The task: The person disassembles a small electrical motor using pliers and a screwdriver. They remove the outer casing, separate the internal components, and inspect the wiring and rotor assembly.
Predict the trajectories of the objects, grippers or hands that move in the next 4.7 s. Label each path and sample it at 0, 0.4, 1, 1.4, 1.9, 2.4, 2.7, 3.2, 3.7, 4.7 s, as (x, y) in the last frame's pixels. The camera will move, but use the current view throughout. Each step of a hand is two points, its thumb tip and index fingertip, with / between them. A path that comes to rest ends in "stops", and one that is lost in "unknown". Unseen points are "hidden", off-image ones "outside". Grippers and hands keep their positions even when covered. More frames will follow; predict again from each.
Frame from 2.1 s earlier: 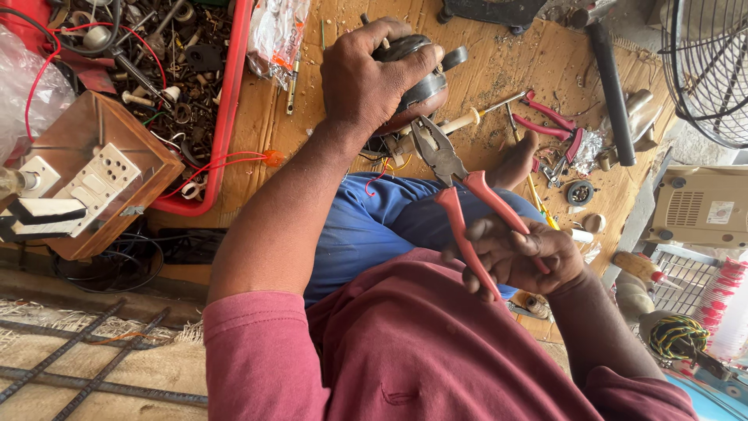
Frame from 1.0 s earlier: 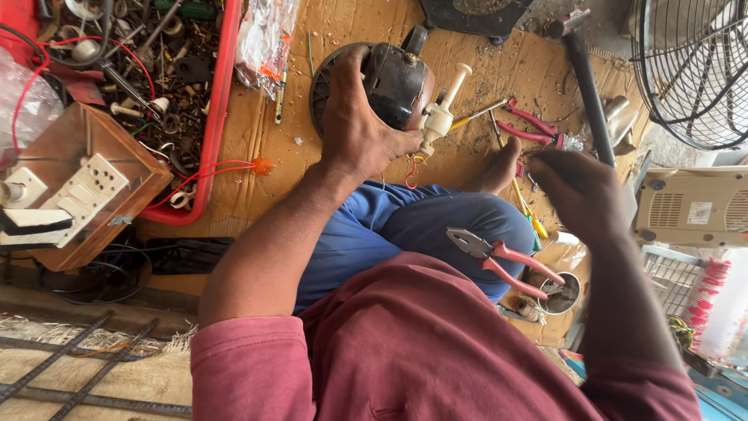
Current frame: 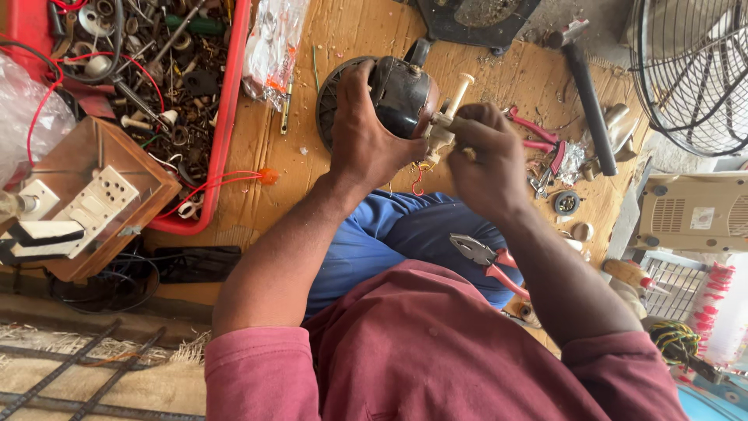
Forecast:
black electric motor body: (400, 97) (402, 97) (400, 97) (399, 97) (398, 98) (398, 98) (397, 99) (376, 117) stops
brown motor end cover with white gearbox: (436, 122) (438, 121) (434, 114) (433, 112) (432, 110) (431, 111) (429, 113) (422, 127) (417, 120) (419, 114)
left hand: (430, 123)/(371, 57) (431, 120)/(372, 54) (431, 127)/(372, 58) (428, 126)/(370, 59) (429, 119)/(369, 58) (428, 122)/(369, 61) (428, 122)/(368, 61) (420, 153)/(349, 92) (419, 156)/(348, 92) (377, 150)/(340, 99)
right hand: (458, 151)/(442, 124) (466, 145)/(454, 117) (446, 126)/(444, 115) (438, 131)/(444, 110) (435, 129)/(441, 111) (436, 130)/(438, 118) (435, 129)/(441, 113) (531, 102)/(536, 90) (515, 125)/(520, 118) (439, 149)/(441, 128)

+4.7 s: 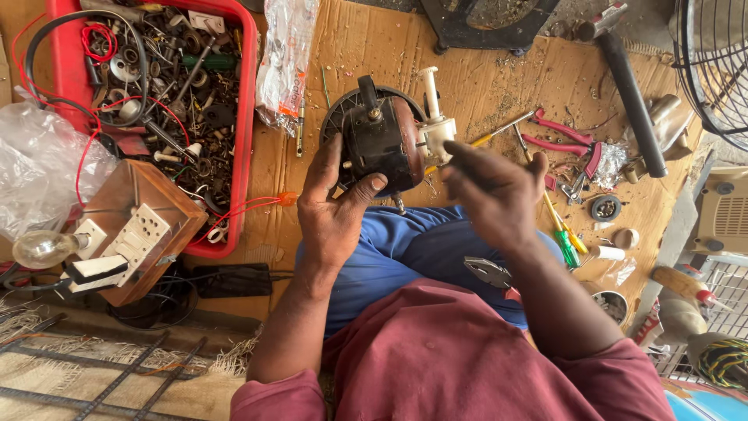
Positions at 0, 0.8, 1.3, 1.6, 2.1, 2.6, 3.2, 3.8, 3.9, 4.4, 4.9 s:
pink-handled combination pliers: (497, 277) (497, 277) (497, 277) (497, 277) (497, 277) (497, 277) (497, 277) (497, 277) (497, 277) (497, 277) (522, 279)
black electric motor body: (376, 146) (369, 147) (365, 137) (368, 141) (370, 142) (379, 170) (376, 117) (374, 149) (373, 152) stops
brown motor end cover with white gearbox: (424, 140) (415, 134) (409, 118) (408, 117) (415, 118) (430, 166) (422, 132) (418, 143) (417, 147) (414, 143) (411, 137)
long thin motor bolt: (347, 165) (332, 162) hidden hidden hidden hidden hidden hidden hidden hidden hidden
left hand: (383, 181)/(343, 131) (305, 177)/(309, 168) (243, 199)/(244, 193) (315, 180)/(328, 173) (350, 134)/(374, 153) (383, 146)/(353, 185) (375, 121)/(341, 106) (345, 136)/(342, 131) (344, 136)/(343, 132) (356, 152)/(349, 146) (362, 175)/(362, 175)
right hand: (450, 171)/(453, 147) (422, 173)/(425, 133) (425, 146)/(427, 104) (421, 145)/(451, 68) (414, 134)/(428, 61) (446, 108)/(432, 100) (449, 73)/(429, 120) (464, 92)/(440, 131) (478, 110)/(458, 123) (433, 160)/(434, 133) (539, 313)/(556, 267)

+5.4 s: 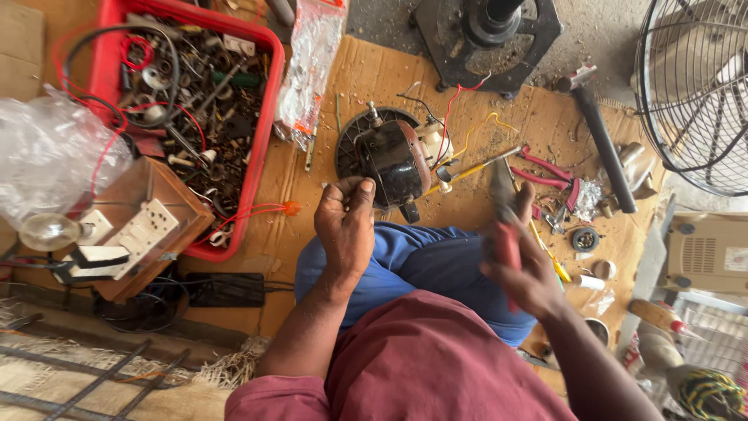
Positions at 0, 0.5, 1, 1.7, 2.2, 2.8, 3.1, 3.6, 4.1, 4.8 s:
pink-handled combination pliers: (505, 222) (444, 190) (445, 182) (517, 315) (498, 314) stops
black electric motor body: (389, 164) (389, 164) (389, 164) (389, 164) (389, 164) (388, 163) (372, 178) (387, 163) (393, 154) (394, 151)
brown motor end cover with white gearbox: (425, 150) (425, 150) (425, 150) (425, 150) (425, 150) (419, 146) (405, 156) (414, 144) (419, 139) (418, 138)
small yellow screwdriver: (560, 270) (560, 270) (560, 270) (560, 270) (560, 270) (560, 270) (560, 270) (570, 236) (583, 193) (471, 122)
long thin motor bolt: hidden hidden hidden (336, 237) (465, 180) (553, 141) (560, 153) stops
left hand: (370, 183)/(369, 187) (356, 178)/(359, 181) (280, 179)/(286, 178) (294, 184)/(300, 172) (472, 239)/(479, 223) (417, 201)/(400, 115) (402, 205)/(388, 127) (419, 193)/(385, 119) (423, 186)/(390, 110) (424, 178)/(394, 108)
right hand: (494, 272)/(503, 221) (440, 232)/(454, 178) (438, 230)/(450, 173) (529, 333)/(519, 324) (455, 267)/(446, 260) (532, 156)/(533, 159) (550, 219)/(550, 218) (540, 250)/(545, 245) (596, 210)/(609, 202) (477, 135)/(496, 101)

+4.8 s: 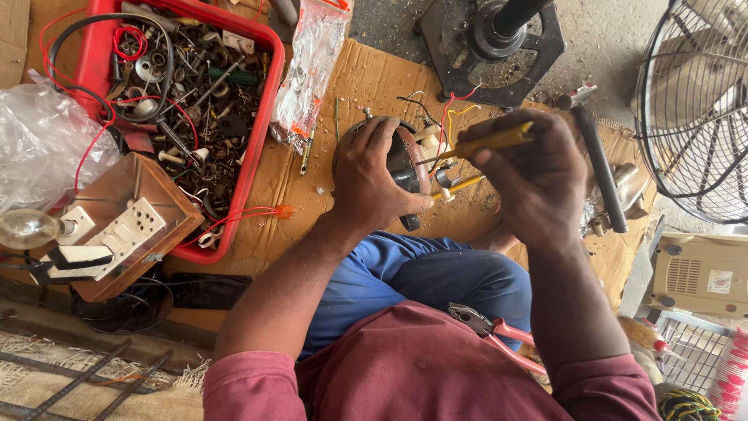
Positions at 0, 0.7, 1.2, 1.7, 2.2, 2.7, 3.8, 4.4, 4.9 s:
black electric motor body: (395, 164) (389, 162) (389, 157) (393, 154) (394, 177) (398, 165) hidden (389, 164) (380, 159)
brown motor end cover with white gearbox: (421, 152) (416, 138) (416, 138) (421, 136) (430, 173) (436, 172) (456, 187) (510, 211) (571, 248)
small yellow screwdriver: (479, 145) (425, 169) (407, 179) (386, 186) (507, 144) hidden (444, 232) stops
left hand: (424, 192)/(398, 121) (423, 192)/(399, 127) (417, 189)/(401, 133) (420, 189)/(401, 127) (412, 212)/(413, 133) (419, 196)/(402, 125) unknown
right hand: (483, 156)/(505, 123) (416, 186)/(409, 156) (407, 186)/(396, 169) (401, 194)/(380, 179) (494, 151)/(491, 151) (464, 215)/(441, 196) (494, 197)/(478, 183) (548, 238)/(528, 195) (593, 288)/(609, 220)

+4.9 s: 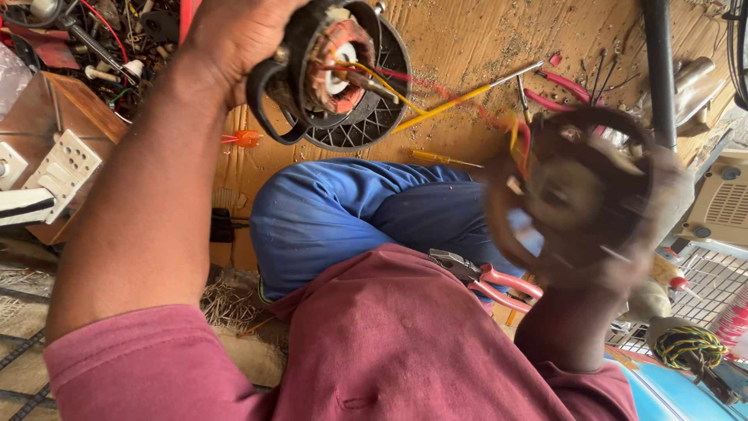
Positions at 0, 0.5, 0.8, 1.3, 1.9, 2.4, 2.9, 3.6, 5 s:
black electric motor body: (327, 64) (314, 79) (316, 89) (321, 96) (310, 94) (329, 85) (343, 85) (353, 92) (356, 95)
brown motor end cover with white gearbox: (573, 193) (510, 119) (480, 118) (463, 84) (464, 77) stops
left hand: outside/(318, 2) (302, 2)/(287, 18) (311, 36)/(325, 27) (328, 59)/(343, 37) (306, 64)/(324, 38) (325, 23)/(335, 22) (336, 14)/(344, 13) (362, 26)/(370, 21) (366, 30)/(369, 20)
right hand: (591, 247)/(637, 153) (553, 145)/(534, 128) (515, 131)/(528, 102) (478, 69)/(487, 61) (438, 99)/(450, 77) (366, 151)/(375, 95) (445, 159)/(455, 150) (421, 144)/(429, 135) (427, 115)/(415, 141)

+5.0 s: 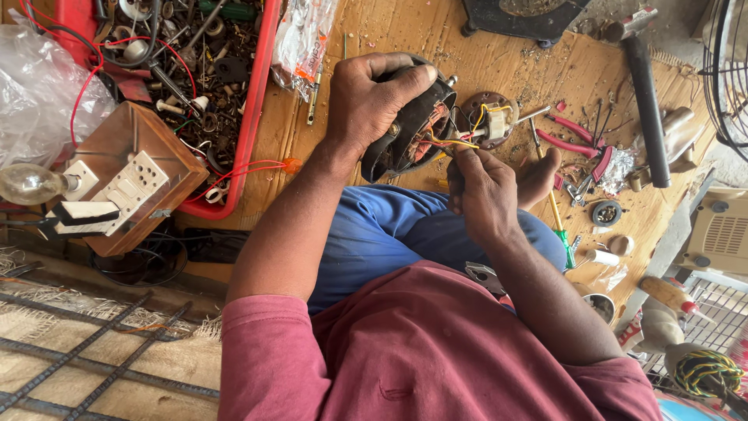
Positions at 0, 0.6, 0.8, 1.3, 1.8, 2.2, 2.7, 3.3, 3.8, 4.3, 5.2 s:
black electric motor body: (411, 126) (412, 125) (413, 125) (409, 128) (406, 125) (406, 116) (407, 116) (410, 120) (396, 113) (431, 127) (423, 143)
left hand: (428, 73)/(426, 68) (425, 72)/(424, 68) (425, 75)/(424, 70) (420, 75)/(414, 68) (418, 77)/(411, 71) (408, 160)/(379, 96) (412, 153)/(393, 96) (408, 160)/(391, 95) (404, 137)/(366, 73) (400, 97)/(395, 91) (389, 109)/(388, 104)
right hand: (465, 146)/(453, 168) (446, 161)/(455, 152) (457, 154)/(450, 161) (455, 154)/(443, 169) (446, 156)/(440, 173) (470, 168)/(480, 151) (466, 184)/(464, 167) (495, 135)/(500, 107) (464, 102)/(455, 80) (495, 159)/(484, 142) (468, 178)/(461, 168)

